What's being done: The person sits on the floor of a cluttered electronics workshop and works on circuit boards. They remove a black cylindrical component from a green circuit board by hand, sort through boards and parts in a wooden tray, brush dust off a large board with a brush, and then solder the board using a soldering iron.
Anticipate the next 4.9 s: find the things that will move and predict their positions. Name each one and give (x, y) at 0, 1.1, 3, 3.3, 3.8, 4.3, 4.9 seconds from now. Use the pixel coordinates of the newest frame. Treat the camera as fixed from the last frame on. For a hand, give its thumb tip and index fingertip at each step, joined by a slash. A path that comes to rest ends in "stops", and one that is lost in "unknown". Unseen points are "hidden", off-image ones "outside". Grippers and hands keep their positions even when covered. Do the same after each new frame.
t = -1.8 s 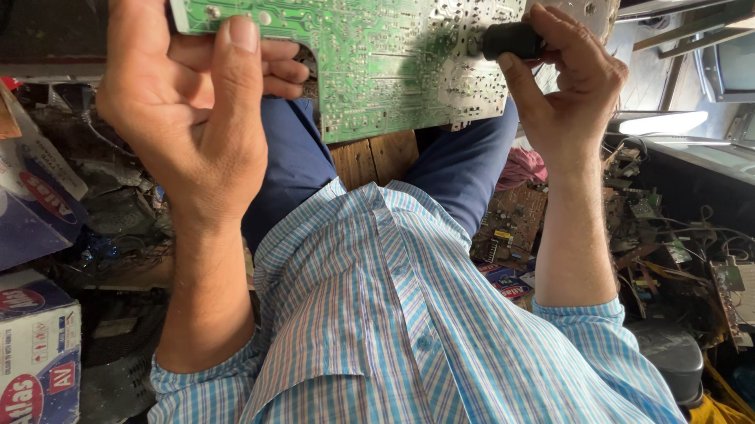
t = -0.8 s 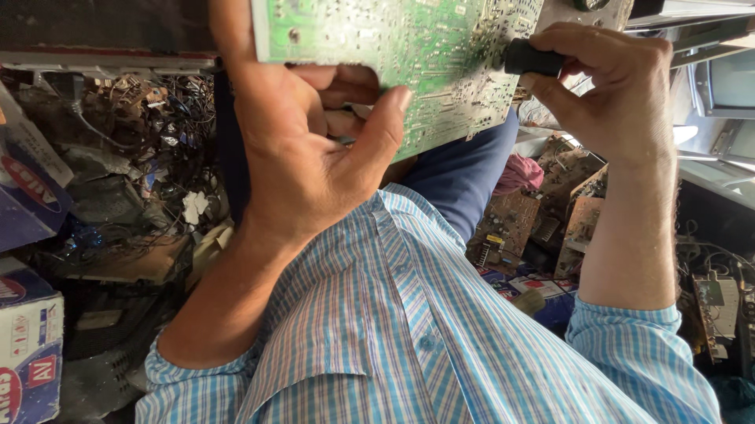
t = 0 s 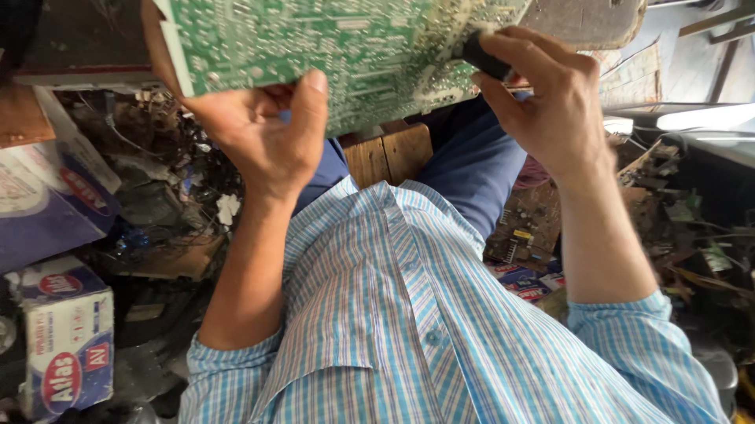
large green and brown circuit board: (348, 41) (323, 20) (307, 17) outside stops
black cylindrical capacitor: (487, 54) (453, 19) (567, 45) (513, 79) (501, 78) (475, 65) (493, 30)
left hand: (306, 82)/(166, 28) (253, 22)/outside (443, 51)/outside (507, 103)/(514, 56) (492, 119)/(492, 50) (460, 62)/(476, 19) (483, 25)/outside
right hand: (482, 77)/(490, 39) (445, 53)/outside (558, 69)/(584, 39) (518, 103)/(510, 81) (505, 99)/(535, 40) (458, 109)/(497, 73) (510, 171)/(715, 86)

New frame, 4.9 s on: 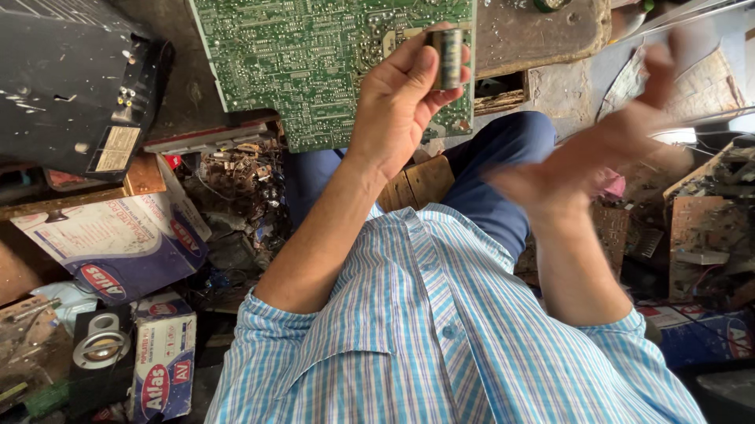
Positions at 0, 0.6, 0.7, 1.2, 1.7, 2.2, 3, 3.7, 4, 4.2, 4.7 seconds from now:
black cylindrical capacitor: (445, 59) (453, 53) (452, 58) (437, 62) (447, 65) (456, 70) (443, 76) (442, 79) (444, 79) (504, 112) (534, 154)
left hand: (432, 57)/(453, 32) (435, 51)/(458, 22) (434, 52)/(458, 23) (421, 58)/(435, 21) (428, 61)/(441, 22) (424, 65)/(438, 70) (427, 72)/(438, 41) (427, 77)/(433, 49) (436, 93)/(423, 61) (453, 156)/(427, 96) (385, 132)/(390, 114)
right hand: (463, 158)/(591, 55) (491, 99)/(514, 59) (482, 91)/(499, 65) (501, 132)/(483, 160) (492, 90)/(462, 135) (450, 88)/(469, 56) (434, 111)/(463, 76) (434, 114)/(458, 76) (461, 101)/(468, 70) (522, 107)/(508, 93) (513, 150)/(529, 134)

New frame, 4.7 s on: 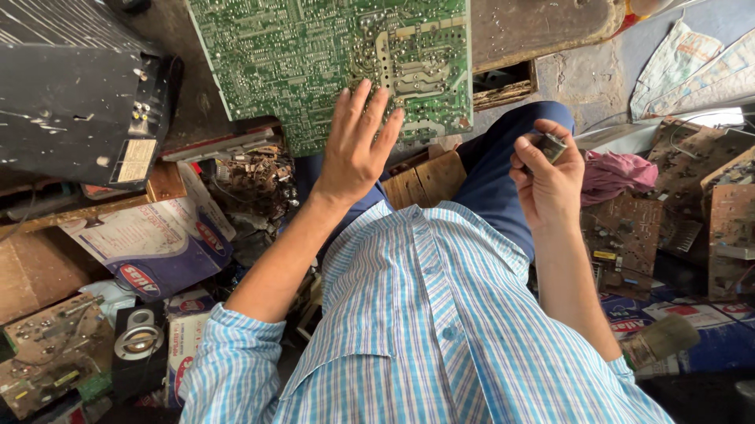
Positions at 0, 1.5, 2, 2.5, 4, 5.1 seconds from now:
large green and brown circuit board: (330, 53) hidden hidden hidden (272, 30) hidden
black cylindrical capacitor: (546, 147) (503, 160) (505, 169) (385, 76) (515, 164) (503, 174)
right hand: (524, 143)/(541, 126) (493, 156)/(493, 137) (484, 168)/(485, 163) (388, 91)/(368, 63) (492, 178)/(485, 171) (492, 172)/(484, 163)

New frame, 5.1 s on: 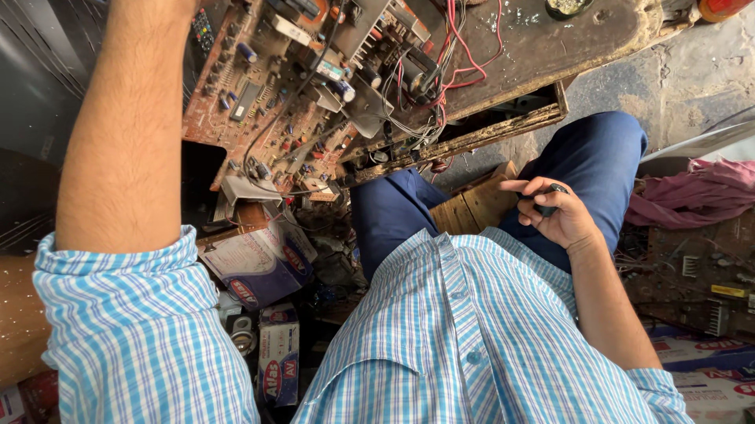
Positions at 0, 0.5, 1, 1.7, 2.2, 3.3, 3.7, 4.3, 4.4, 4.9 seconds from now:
large green and brown circuit board: hidden hidden (313, 60) (381, 112) (413, 127) (402, 131) (400, 129) (378, 137) (388, 135) (385, 134)
black cylindrical capacitor: (551, 199) (548, 199) (553, 196) (560, 198) (551, 182) (513, 114) (505, 146) (492, 193) (499, 203) (479, 225)
right hand: (539, 197)/(528, 188) (538, 195)/(528, 186) (543, 192)/(533, 183) (546, 195)/(538, 183) (526, 188)/(517, 169) (503, 88)/(502, 89) (517, 36)/(520, 47) (481, 191)/(471, 182) (479, 200)/(465, 190) (465, 392)/(445, 382)

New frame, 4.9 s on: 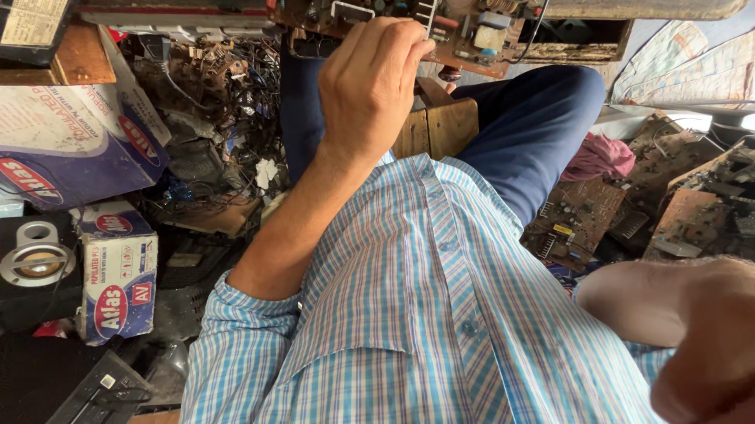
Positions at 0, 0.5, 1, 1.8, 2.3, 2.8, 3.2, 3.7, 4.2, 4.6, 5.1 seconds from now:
black cylindrical capacitor: (582, 183) (595, 223) (456, 109) (440, 91) (442, 92) (565, 143) (596, 97) (541, 120) (472, 129) (469, 120) (475, 115)
left hand: (426, 37)/(416, 36) (428, 38)/(415, 33) (438, 52)/(429, 3) (435, 54)/outside (431, 49)/outside (404, 68)/(389, 22) (389, 84)/(381, 55) (423, 111)/(416, 78) (454, 142)/(458, 105) (448, 113)/(454, 100) (447, 112)/(450, 101)
right hand: (625, 398)/(639, 402) (525, 243)/(524, 224) (459, 122)/(450, 77) (436, 108)/(457, 77) (447, 107)/(454, 80) (529, 152)/(544, 127) (577, 117)/(596, 94) (528, 136)/(545, 76) (473, 146)/(481, 110) (470, 141)/(474, 105) (475, 132)/(482, 95)

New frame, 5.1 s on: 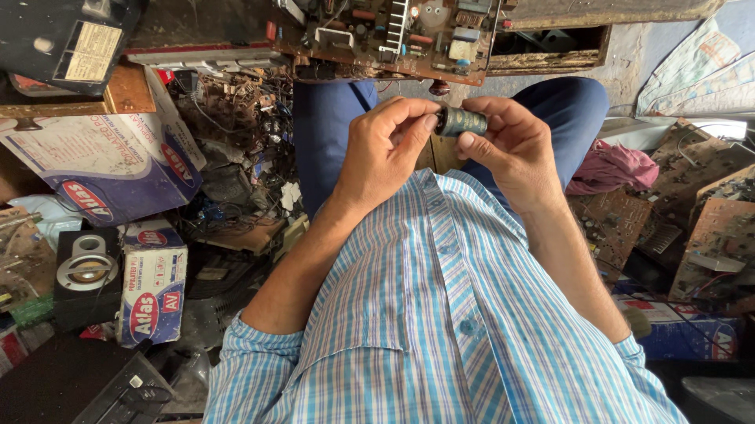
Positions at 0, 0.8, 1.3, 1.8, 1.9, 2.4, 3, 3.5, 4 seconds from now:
black cylindrical capacitor: (461, 122) (459, 116) (456, 117) (453, 119) (451, 119) (455, 124) (454, 106) (454, 107) (454, 119)
left hand: (432, 121)/(435, 111) (431, 114)/(436, 99) (433, 119)/(439, 98) (444, 123)/(445, 102) (444, 124)/(443, 103) (447, 122)/(439, 106) (438, 118)/(438, 90) (431, 111)/(436, 90) (429, 115)/(432, 104)
right hand: (464, 139)/(469, 105) (471, 130)/(469, 99) (473, 125)/(460, 105) (476, 111)/(440, 125) (476, 111)/(438, 129) (478, 106)/(439, 134) (477, 109)/(462, 86) (467, 121)/(472, 93) (478, 108)/(461, 104)

